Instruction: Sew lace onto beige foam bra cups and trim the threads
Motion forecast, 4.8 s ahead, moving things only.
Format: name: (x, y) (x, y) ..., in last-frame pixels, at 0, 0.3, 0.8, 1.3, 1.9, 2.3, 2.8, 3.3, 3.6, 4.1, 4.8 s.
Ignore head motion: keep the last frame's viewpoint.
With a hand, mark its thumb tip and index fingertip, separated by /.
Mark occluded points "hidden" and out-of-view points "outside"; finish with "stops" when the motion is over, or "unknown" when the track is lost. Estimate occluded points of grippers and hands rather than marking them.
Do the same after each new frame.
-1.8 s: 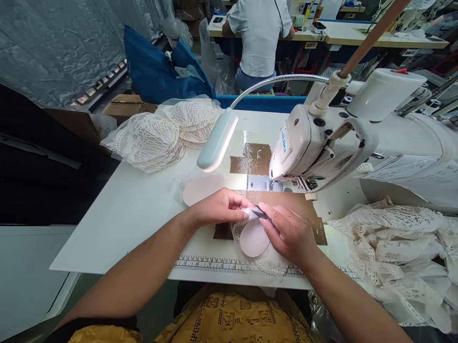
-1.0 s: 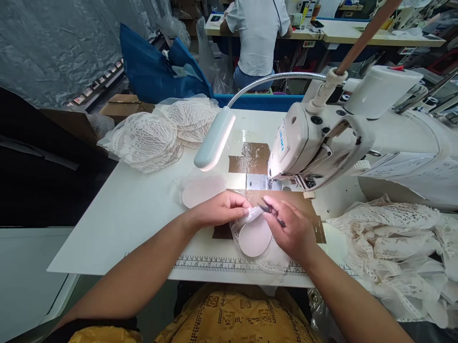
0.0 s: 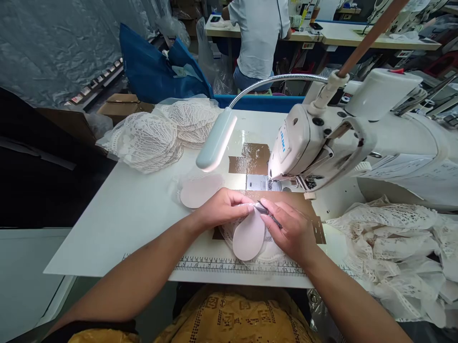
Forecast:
dark metal thread snips: (268, 213) (268, 211) (265, 211) (267, 217) (267, 216) (268, 217) (270, 215) (271, 218) (266, 220) (284, 208) (271, 216)
left hand: (255, 208)/(258, 214) (255, 209)/(255, 215) (257, 211)/(254, 220) (262, 217)/(254, 226) (260, 216)/(254, 224) (260, 215)/(254, 222) (260, 214)/(252, 223) (260, 213)/(253, 221) (260, 216)/(255, 222) (259, 213)/(251, 220) (262, 214)/(255, 222)
right hand: (265, 214)/(263, 201) (268, 213)/(264, 200) (265, 214)/(261, 201) (264, 215)/(262, 218) (267, 213)/(264, 216) (265, 214)/(262, 214) (269, 214)/(265, 216) (267, 216)/(262, 214) (268, 217)/(260, 219) (277, 209)/(275, 217) (269, 214)/(264, 214)

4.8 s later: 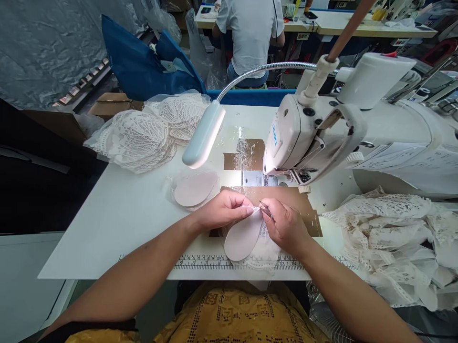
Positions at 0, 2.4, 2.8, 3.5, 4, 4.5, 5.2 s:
beige foam bra cup with lace: (244, 236) (238, 239) (234, 235) (229, 235) (228, 229) (225, 230) (250, 226)
dark metal thread snips: (267, 212) (253, 230) (259, 225) (246, 204) (242, 204) hidden hidden
left hand: (257, 210)/(250, 218) (246, 206)/(229, 212) (241, 198)/(231, 208) (238, 200)/(233, 207) (232, 188)/(232, 193) (226, 180)/(231, 185) (248, 217)/(258, 216)
right hand: (265, 210)/(260, 210) (246, 238)/(252, 229) (249, 234)/(249, 225) (245, 208)/(241, 204) (239, 209)/(236, 203) (230, 201)/(225, 204) (265, 209)/(261, 208)

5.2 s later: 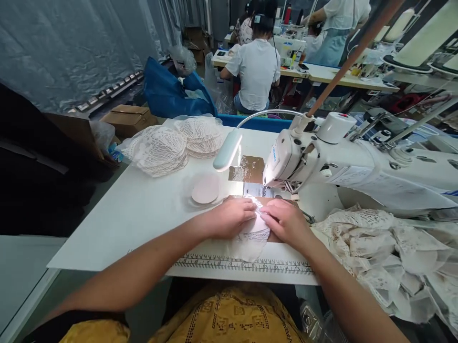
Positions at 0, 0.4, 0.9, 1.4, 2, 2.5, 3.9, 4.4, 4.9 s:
beige foam bra cup with lace: (250, 229) (249, 224) (245, 217) (248, 212) (246, 211) (246, 208) (248, 207) (249, 205) (247, 198)
left hand: (249, 220)/(258, 220) (260, 207)/(262, 202) (259, 206)/(263, 195) (257, 206)/(262, 200) (258, 208)/(263, 201) (257, 204)/(261, 206) (256, 202)/(264, 198) (256, 201)/(264, 197) (254, 198)/(262, 191)
right hand: (264, 214)/(260, 214) (265, 212)/(265, 215) (266, 207)/(263, 200) (277, 205)/(268, 200) (275, 210)/(262, 202) (275, 210)/(261, 203) (275, 208)/(264, 198) (274, 209)/(264, 200) (272, 206)/(264, 199)

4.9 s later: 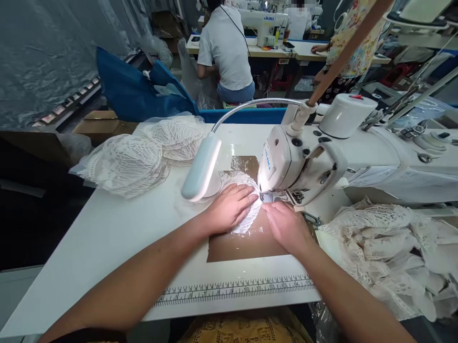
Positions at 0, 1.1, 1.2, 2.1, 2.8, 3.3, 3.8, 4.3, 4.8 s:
beige foam bra cup with lace: (242, 209) (246, 237) (247, 232) (244, 221) (245, 216) (243, 209) (244, 240) (237, 246) (236, 262)
dark metal thread snips: (310, 218) hidden hidden (268, 222) (267, 223) (270, 223) (273, 223) (259, 224) (257, 231)
left hand: (250, 208)/(258, 198) (248, 230)/(250, 216) (250, 228)/(256, 214) (254, 214)/(261, 201) (250, 208)/(260, 201) (250, 206)/(258, 195) (249, 257)/(254, 241) (222, 223)/(214, 235) (246, 239)/(249, 230)
right hand: (271, 213)/(261, 205) (305, 217)/(294, 203) (306, 215)/(295, 206) (275, 223)/(262, 208) (272, 222)/(261, 207) (276, 224)/(261, 211) (273, 224)/(261, 212) (254, 227)/(256, 232) (246, 233)/(249, 233)

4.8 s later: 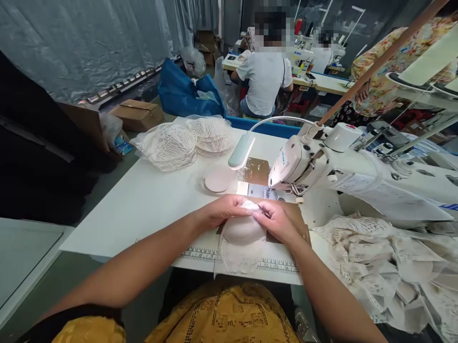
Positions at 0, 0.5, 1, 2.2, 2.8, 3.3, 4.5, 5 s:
beige foam bra cup with lace: (243, 232) (245, 223) (247, 226) (267, 237) (266, 237) (267, 236) (264, 244) (264, 241)
beige foam bra cup with lace: (218, 179) (218, 179) (218, 179) (230, 213) (234, 222) (236, 224) (229, 224) (232, 222)
dark metal thread snips: (264, 212) hidden hidden (260, 203) (263, 201) hidden (256, 203) (264, 196)
left hand: (256, 212)/(257, 210) (256, 205)/(255, 210) (259, 208)/(257, 214) (239, 193)/(232, 198) (250, 209)/(244, 212) (251, 211)/(248, 215) (241, 208)/(247, 202) (248, 207)/(248, 208)
right hand: (254, 213)/(256, 215) (263, 207)/(259, 205) (259, 209)/(255, 208) (251, 206)/(250, 202) (253, 203)/(252, 202) (254, 209)/(253, 209) (246, 207)/(247, 208) (258, 197)/(256, 203)

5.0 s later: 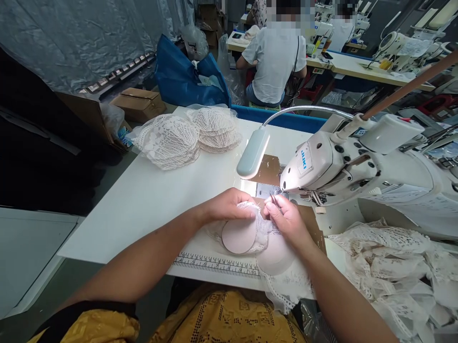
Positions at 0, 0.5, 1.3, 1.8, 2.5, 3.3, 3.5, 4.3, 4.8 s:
beige foam bra cup with lace: (276, 255) (277, 256) (276, 255) (276, 257) (278, 257) (280, 257) (279, 259) (219, 152) (189, 99)
beige foam bra cup with lace: (239, 234) (240, 233) (242, 229) (245, 237) (246, 235) (245, 238) (244, 242) (186, 242) (148, 110)
dark metal thread snips: (276, 202) (261, 209) (270, 208) (269, 209) (265, 202) (262, 212) hidden hidden hidden
left hand: (257, 215)/(257, 215) (260, 213)/(257, 216) (255, 201)/(252, 208) (260, 208)/(254, 213) (260, 213)/(258, 215) (263, 217)/(253, 221) (263, 218)/(254, 223) (178, 231)/(193, 217) (140, 121)/(146, 105)
right hand: (268, 203)/(265, 209) (260, 213)/(258, 210) (260, 213)/(264, 218) (257, 214)/(258, 211) (265, 207)/(261, 202) (260, 216)/(259, 213) (258, 212)/(256, 214) unknown

